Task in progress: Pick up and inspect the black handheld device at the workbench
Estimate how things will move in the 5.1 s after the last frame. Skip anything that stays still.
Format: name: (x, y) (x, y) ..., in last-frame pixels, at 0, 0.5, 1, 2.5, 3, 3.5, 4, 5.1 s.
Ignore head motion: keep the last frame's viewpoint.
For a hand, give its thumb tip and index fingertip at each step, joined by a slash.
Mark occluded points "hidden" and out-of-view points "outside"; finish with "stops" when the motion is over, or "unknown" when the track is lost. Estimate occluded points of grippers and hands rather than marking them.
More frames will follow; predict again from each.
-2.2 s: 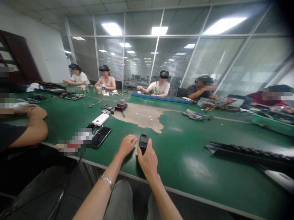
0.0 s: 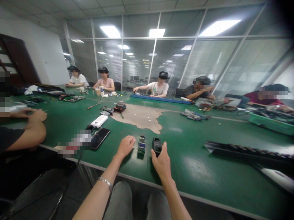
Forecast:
black plastic device casing: (157, 147) (157, 147) (157, 144) (142, 144) (142, 143) (142, 142) (147, 134) (159, 145)
right hand: (153, 150)/(166, 142) (152, 150)/(167, 143) (153, 147)/(165, 140) (137, 147)/(151, 138) (138, 147)/(150, 139) (137, 148)/(147, 140) (144, 138)/(154, 132) (155, 149)/(169, 143)

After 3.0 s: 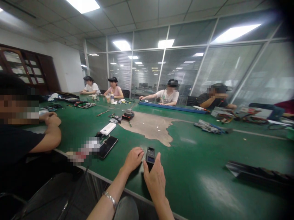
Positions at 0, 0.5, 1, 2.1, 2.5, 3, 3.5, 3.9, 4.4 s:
black plastic device casing: (150, 157) (150, 156) (156, 148) (169, 162) (169, 162) (156, 152) (150, 153) (149, 158) (149, 156)
right hand: (145, 162)/(159, 154) (145, 163)/(156, 154) (152, 153)/(164, 146) (164, 165)/(181, 160) (165, 165)/(179, 160) (155, 156)/(166, 149) (149, 155)/(160, 147) (146, 162)/(158, 154) (145, 159)/(156, 151)

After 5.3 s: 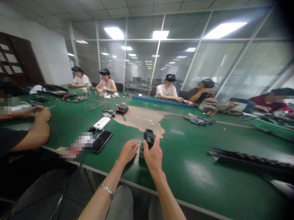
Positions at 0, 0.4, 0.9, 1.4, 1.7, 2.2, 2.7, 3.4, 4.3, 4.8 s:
black plastic device casing: (149, 139) (162, 149) (162, 152) (162, 153) (162, 153) (152, 143) (145, 144) (144, 149) (144, 148) (159, 139)
right hand: (146, 140)/(159, 134) (158, 151)/(172, 145) (159, 155)/(172, 149) (158, 156)/(174, 150) (158, 157)/(171, 150) (150, 146)/(161, 139) (144, 145)/(154, 138) (140, 151)/(153, 143) (141, 152)/(154, 144) (155, 143)/(170, 136)

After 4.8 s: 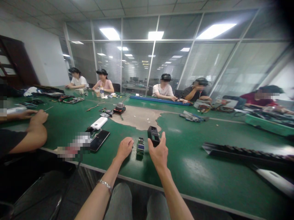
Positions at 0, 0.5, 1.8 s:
black plastic device casing: (153, 136) (162, 149) (147, 140)
right hand: (150, 139)/(164, 132) (159, 152)/(174, 146) (145, 143)/(157, 136)

